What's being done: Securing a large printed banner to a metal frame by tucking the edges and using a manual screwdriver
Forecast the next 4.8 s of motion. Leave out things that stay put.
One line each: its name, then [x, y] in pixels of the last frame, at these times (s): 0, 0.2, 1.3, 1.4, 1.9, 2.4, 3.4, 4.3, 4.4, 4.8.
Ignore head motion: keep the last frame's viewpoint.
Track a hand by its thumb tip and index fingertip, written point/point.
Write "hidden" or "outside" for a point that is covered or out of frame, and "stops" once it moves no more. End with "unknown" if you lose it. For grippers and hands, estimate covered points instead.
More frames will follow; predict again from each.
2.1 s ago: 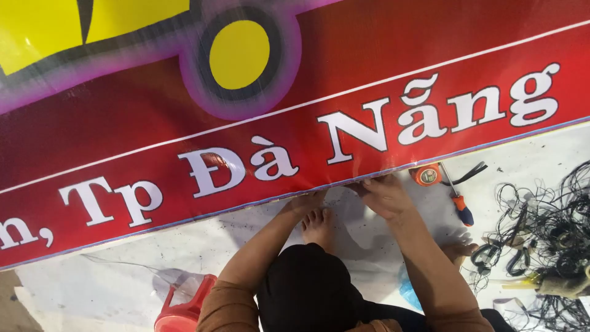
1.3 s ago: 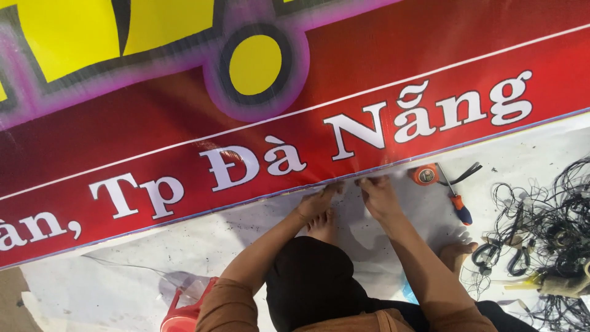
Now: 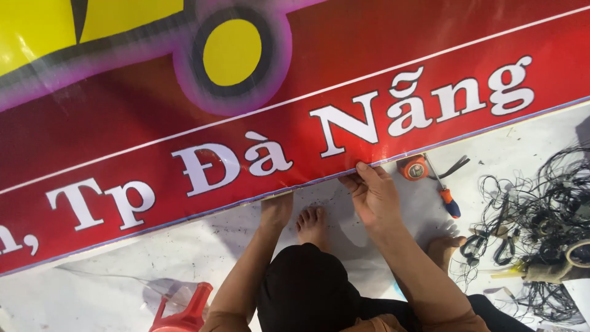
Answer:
large red printed banner: [272, 101] [266, 104] [251, 110] [248, 113] [243, 115] [253, 114] [253, 114] [248, 114] [250, 110] [262, 95]
left hand: [290, 187]/[292, 184] [288, 189]/[287, 187] [304, 183]/[308, 174] [296, 183]/[288, 172] [270, 198]/[243, 181] [298, 187]/[293, 182] [318, 176]/[298, 168] [333, 224]/[337, 222] [337, 196]/[353, 187] [337, 188]/[339, 179]
right hand: [360, 164]/[361, 159] [360, 163]/[361, 158] [357, 163]/[358, 150] [358, 163]/[359, 151] [363, 161]/[363, 152] [363, 157]/[363, 149] [364, 153]/[363, 144] [350, 164]/[345, 155] [346, 165]/[340, 152] [347, 165]/[345, 151]

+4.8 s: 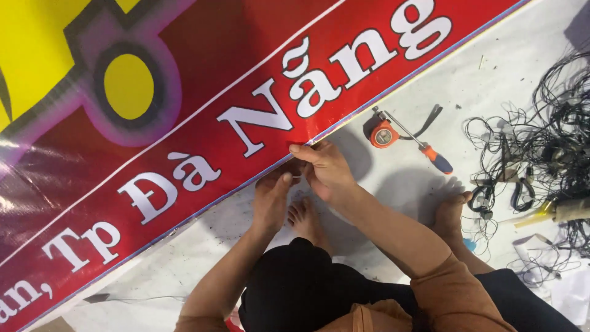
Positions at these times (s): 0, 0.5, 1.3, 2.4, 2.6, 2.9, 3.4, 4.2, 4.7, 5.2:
large red printed banner: [189, 106] [190, 110] [191, 103] [202, 90] [199, 88] [198, 86] [206, 72] [254, 46] [304, 34] [298, 43]
left hand: [292, 173]/[294, 164] [290, 177]/[275, 159] [276, 174]/[270, 160] [273, 181]/[273, 165] [274, 179]/[276, 163] [275, 180]/[276, 162] [269, 179]/[269, 161] [285, 157]/[282, 143] [291, 136]/[295, 127] [289, 138]/[293, 130]
right hand: [290, 148]/[289, 136] [294, 165]/[293, 133] [297, 183]/[337, 144] [351, 103]/[350, 99] [373, 102]/[370, 95] [401, 94]/[380, 82] [469, 61]/[502, 33] [485, 54]/[480, 37] [488, 44]/[481, 30] [475, 44]/[472, 37]

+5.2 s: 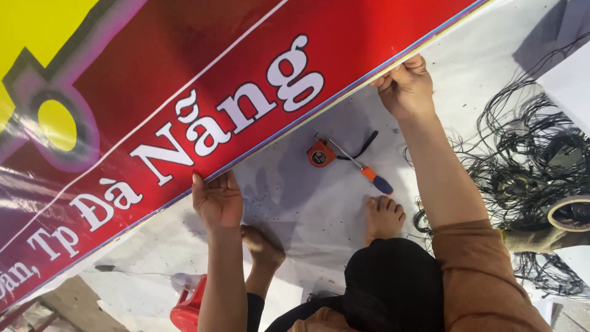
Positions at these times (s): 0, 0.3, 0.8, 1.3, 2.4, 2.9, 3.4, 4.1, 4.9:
large red printed banner: [166, 103] [161, 105] [170, 93] [174, 80] [165, 81] [169, 81] [156, 103] [153, 119] [169, 117]
left hand: [195, 177]/[203, 167] [317, 191]/[313, 166] [343, 82]/[354, 49] [348, 90]/[354, 52] [350, 82]/[353, 47] [345, 82]/[349, 46] [338, 91]/[339, 50] [259, 147]/[240, 132] [266, 132]/[266, 122]
right hand: [397, 62]/[393, 53] [397, 57]/[392, 49] [391, 67]/[381, 51] [382, 70]/[381, 57] [478, 5]/outside [455, 13]/outside [360, 71]/[366, 47] [292, 98]/[280, 97] [315, 126]/[310, 102]

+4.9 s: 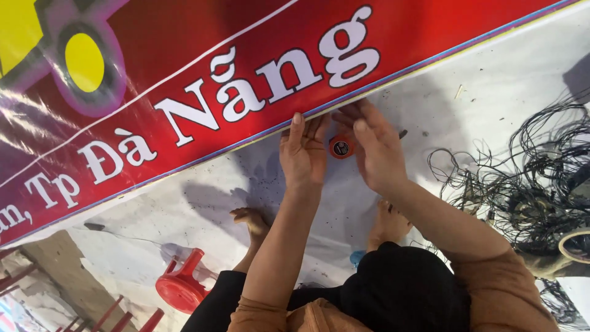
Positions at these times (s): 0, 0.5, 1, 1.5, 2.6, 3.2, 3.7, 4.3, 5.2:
large red printed banner: [203, 85] [197, 83] [201, 94] [179, 123] [211, 139] [203, 141] [209, 142] [220, 140] [217, 146]
left hand: [295, 119]/[295, 110] [302, 120]/[301, 112] [297, 120]/[302, 115] [240, 146]/[251, 137] [234, 172]/[226, 173] [235, 166]/[227, 169] [251, 164]/[251, 155] [258, 156]/[255, 156] [264, 155]/[266, 146]
right hand: [356, 119]/[351, 96] [426, 59]/[411, 68] [529, 15]/[499, 17] [397, 109]/[386, 121] [266, 153]/[263, 151] [252, 160]/[255, 150] [267, 150]/[264, 143] [214, 179]/[224, 165] [231, 160]/[232, 138]

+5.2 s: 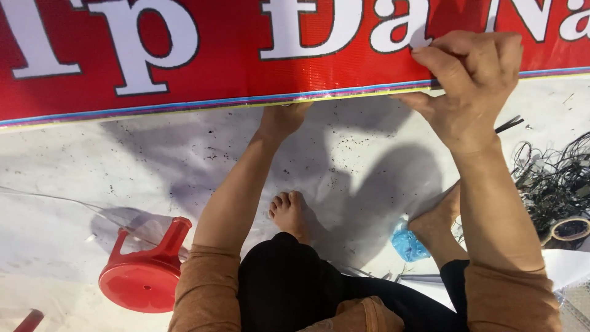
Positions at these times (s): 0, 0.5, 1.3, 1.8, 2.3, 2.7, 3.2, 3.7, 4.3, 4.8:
large red printed banner: [277, 48] [281, 51] [289, 42] [278, 47] [283, 41] [292, 35] [296, 37] [294, 36] [285, 43] [285, 44]
left hand: [299, 92]/[316, 82] [305, 87]/[303, 67] [362, 92]/[341, 70] [357, 94]/[337, 69] [351, 92]/[332, 69] [348, 91]/[336, 65] [354, 93]/[341, 70] [411, 83]/[418, 76] [406, 93]/[392, 67] [366, 95]/[346, 64]
right hand: [381, 85]/[414, 49] [385, 111]/[374, 88] [403, 83]/[392, 90] [450, 85]/[434, 88] [434, 95]/[444, 83] [422, 85]/[426, 72] [427, 78]/[437, 62] [434, 80]/[438, 63] [470, 74]/[443, 76] [472, 72]/[444, 64]

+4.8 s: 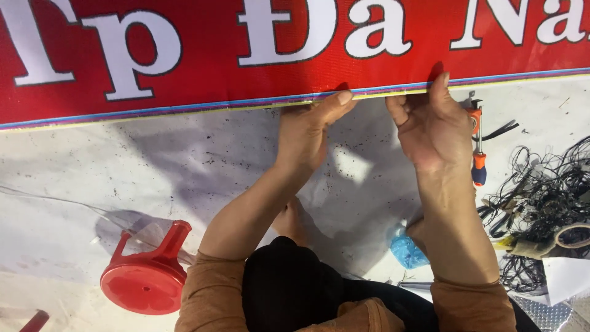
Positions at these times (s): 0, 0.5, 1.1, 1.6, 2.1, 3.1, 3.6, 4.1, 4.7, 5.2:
large red printed banner: [272, 49] [272, 47] [278, 44] [297, 39] [313, 36] [309, 36] [321, 39] [327, 31] [335, 22] [312, 35]
left hand: [349, 97]/[331, 68] [333, 95]/[312, 66] [258, 83]/[246, 80] [251, 76]/[232, 69] [264, 75]/[241, 62] [240, 93]/[251, 77] [243, 95]/[234, 79] [274, 77]/[136, 70] [183, 105]/[147, 85] [167, 81]/[172, 65]
right hand: [451, 76]/[425, 69] [397, 77]/[374, 79] [399, 64]/[385, 68] [389, 65]/[370, 66] [341, 96]/[330, 85] [311, 66]/[303, 72] [318, 58]/[307, 57] [318, 55]/[303, 57] [325, 48]/[310, 46] [317, 42]/[304, 39]

